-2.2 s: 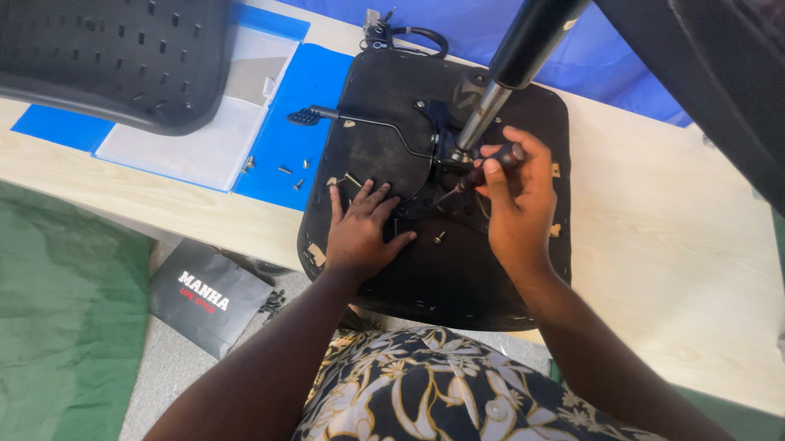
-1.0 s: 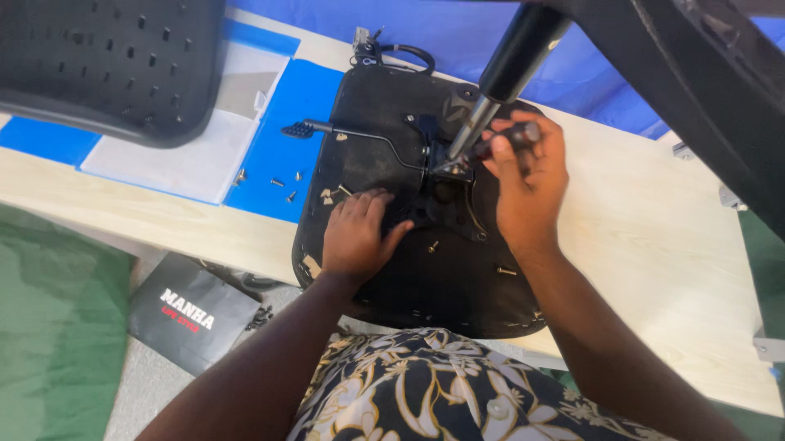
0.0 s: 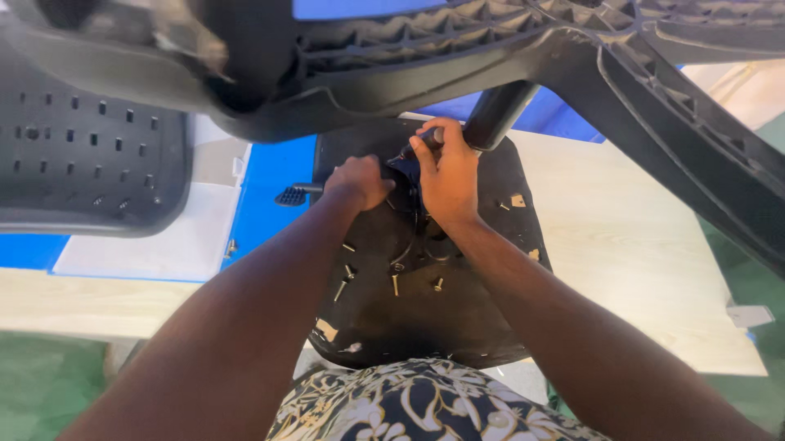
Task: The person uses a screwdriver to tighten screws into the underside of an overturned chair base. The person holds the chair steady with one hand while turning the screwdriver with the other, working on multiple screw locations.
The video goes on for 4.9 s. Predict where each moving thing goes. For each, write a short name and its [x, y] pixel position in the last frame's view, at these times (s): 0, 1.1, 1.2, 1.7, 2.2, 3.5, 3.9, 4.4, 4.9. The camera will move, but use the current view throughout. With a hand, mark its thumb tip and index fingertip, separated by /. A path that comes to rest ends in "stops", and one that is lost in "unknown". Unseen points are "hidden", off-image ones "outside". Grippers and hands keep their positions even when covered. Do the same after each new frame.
screwdriver with dark red handle: [422, 142] [463, 144] [459, 143] [449, 133] [446, 136] [435, 132] [447, 136] [442, 136] [439, 135]
left hand: [395, 185]/[373, 168] [397, 177]/[402, 159] [402, 180]/[409, 160] [412, 202]/[417, 157] [407, 209]/[422, 159] [407, 213]/[429, 167] [406, 216]/[427, 168] [405, 220]/[428, 174] [401, 222]/[427, 178]
right hand: [414, 139]/[424, 128] [472, 124]/[486, 123] [469, 121]/[483, 117] [456, 114]/[470, 110] [458, 112]/[473, 109] [440, 108]/[443, 120] [446, 142]/[459, 149] [439, 147]/[440, 135] [438, 127]/[455, 108]

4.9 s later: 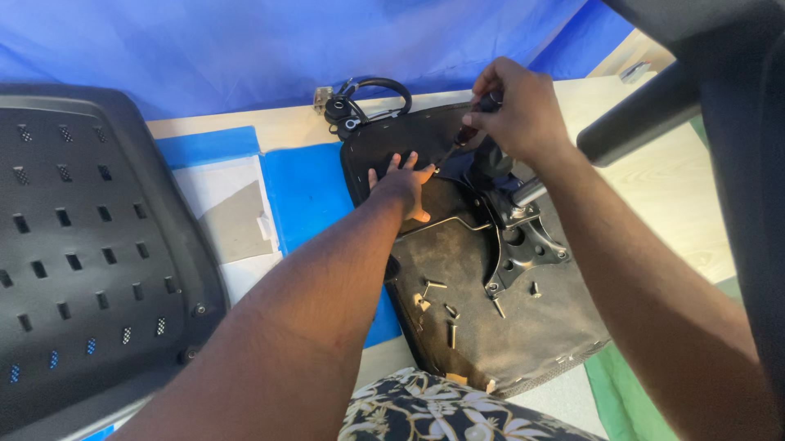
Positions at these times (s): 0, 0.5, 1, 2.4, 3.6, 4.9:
right hand: [466, 121]/[481, 95] [471, 93]/[473, 75] [479, 105]/[484, 81] [477, 103]/[489, 93] [489, 100]/[497, 90] [472, 140]/[480, 132]

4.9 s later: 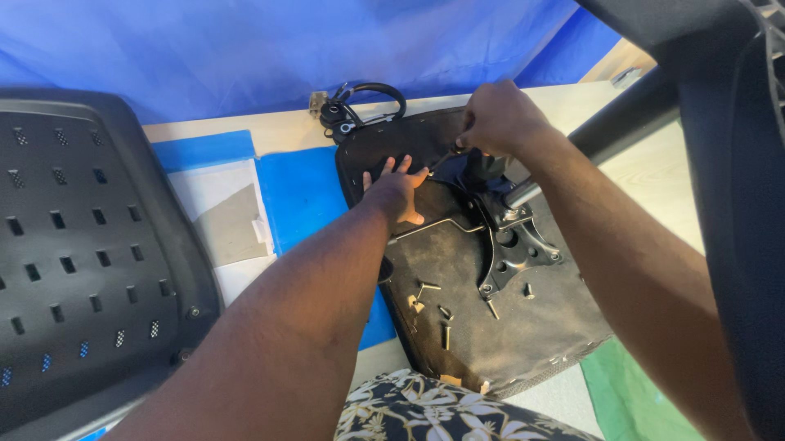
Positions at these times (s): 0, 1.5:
right hand: [462, 144]/[470, 135] [469, 104]/[479, 80]

